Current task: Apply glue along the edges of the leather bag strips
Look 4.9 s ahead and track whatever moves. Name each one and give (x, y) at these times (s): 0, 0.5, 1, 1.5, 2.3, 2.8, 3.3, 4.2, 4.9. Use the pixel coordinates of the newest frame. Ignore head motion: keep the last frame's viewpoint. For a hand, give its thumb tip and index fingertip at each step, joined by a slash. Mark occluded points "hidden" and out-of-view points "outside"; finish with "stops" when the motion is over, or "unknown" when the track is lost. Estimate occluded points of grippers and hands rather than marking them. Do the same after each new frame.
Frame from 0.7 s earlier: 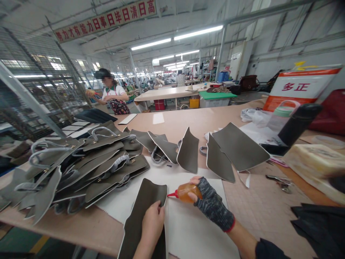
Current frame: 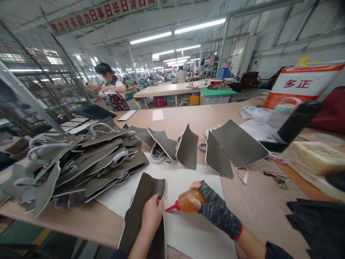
amber glue bottle with red nozzle: (189, 201) (193, 216) (196, 233) (199, 236) (210, 207) stops
left hand: (160, 200)/(159, 194) (160, 199)/(159, 194) (160, 197)/(159, 193) (159, 196)/(159, 192) (162, 201)/(164, 201) (162, 212)/(166, 210) (161, 228)/(168, 209) (167, 228)/(165, 185) (159, 237)/(163, 213)
right hand: (194, 198)/(193, 188) (199, 213)/(197, 202) (202, 227)/(199, 215) (203, 223)/(201, 216) (218, 204)/(203, 201) (213, 202)/(203, 203) (214, 201)/(203, 200) (210, 198)/(200, 200) (212, 199)/(203, 199)

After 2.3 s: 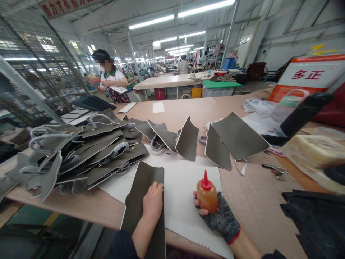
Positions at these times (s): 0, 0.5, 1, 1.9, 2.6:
left hand: (160, 190)/(163, 190) (160, 199)/(165, 198) (160, 213)/(166, 197) (165, 213)/(163, 175) (158, 221)/(161, 201)
right hand: (215, 193)/(200, 190) (210, 191)/(200, 191) (211, 190)/(201, 189) (207, 187)/(197, 189) (209, 188)/(200, 188)

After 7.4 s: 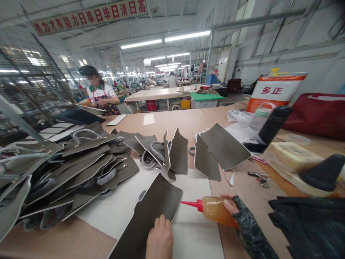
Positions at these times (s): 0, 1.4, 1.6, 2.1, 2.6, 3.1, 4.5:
amber glue bottle with red nozzle: (217, 210) (204, 207) (203, 207) (203, 213) (201, 228) (199, 247) (213, 241)
olive leather bag panel: (148, 219) (147, 222) (146, 222) (145, 224) (146, 226) stops
left hand: (162, 229)/(167, 227) (166, 218)/(168, 223) (166, 218)/(169, 223) (166, 218)/(168, 222) (166, 219)/(168, 223) stops
right hand: (225, 200)/(224, 197) (209, 207)/(211, 199) (208, 207)/(209, 198) (208, 211)/(210, 203) (208, 225)/(208, 215) (206, 240)/(207, 229) (214, 223)/(206, 224)

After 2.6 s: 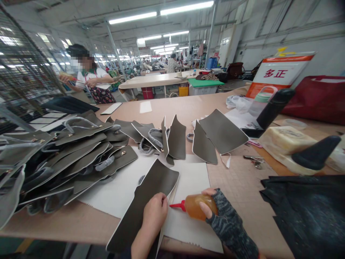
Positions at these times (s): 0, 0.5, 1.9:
amber glue bottle with red nozzle: (198, 206) (196, 223) (209, 217)
right hand: (205, 204)/(205, 195) (203, 217)/(204, 207) (211, 201)/(203, 203)

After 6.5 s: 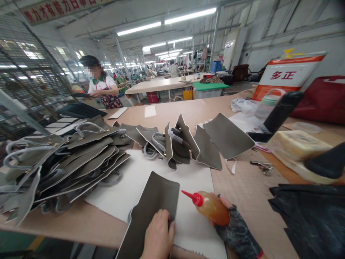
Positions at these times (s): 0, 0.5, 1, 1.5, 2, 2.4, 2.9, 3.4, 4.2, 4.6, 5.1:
amber glue bottle with red nozzle: (212, 208) (209, 204) (201, 196) (201, 195) (200, 194) (201, 198) (202, 207) (203, 222) (205, 240) (208, 232) (211, 198)
left hand: (169, 223)/(170, 223) (163, 218)/(169, 220) (165, 217)/(170, 218) (166, 217)/(171, 218) (167, 216)/(171, 218) (167, 216)/(171, 218) (167, 215)/(171, 216) (167, 213)/(171, 213) (167, 210)/(170, 210) (166, 211)/(170, 211) (168, 207)/(171, 198)
right hand: (219, 199)/(213, 196) (217, 199)/(217, 192) (206, 196)/(206, 188) (205, 194)/(205, 186) (205, 192)/(205, 183) (206, 193)/(206, 186) (207, 200)/(206, 193) (208, 214)/(207, 206) (209, 228)/(207, 219) (211, 213)/(207, 210) (218, 192)/(206, 193)

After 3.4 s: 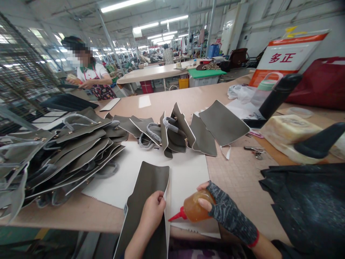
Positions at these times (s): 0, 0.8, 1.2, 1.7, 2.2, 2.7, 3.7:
amber glue bottle with red nozzle: (197, 206) (199, 222) (201, 215) (205, 184) (205, 185) (206, 186) (203, 187)
olive leather bag panel: (146, 206) (146, 207) (146, 207) (146, 206) (147, 204) (147, 204) (153, 204)
left hand: (162, 200)/(166, 199) (162, 197)/(166, 197) (161, 198)/(165, 198) (164, 194)/(166, 185) (164, 192)/(167, 181) (162, 211)/(168, 201) (140, 208)/(138, 189)
right hand: (201, 199)/(201, 191) (202, 211)/(201, 203) (204, 198)/(201, 195) (212, 178)/(201, 179) (211, 178)/(201, 178) (210, 177)/(201, 178) (209, 180)/(199, 179)

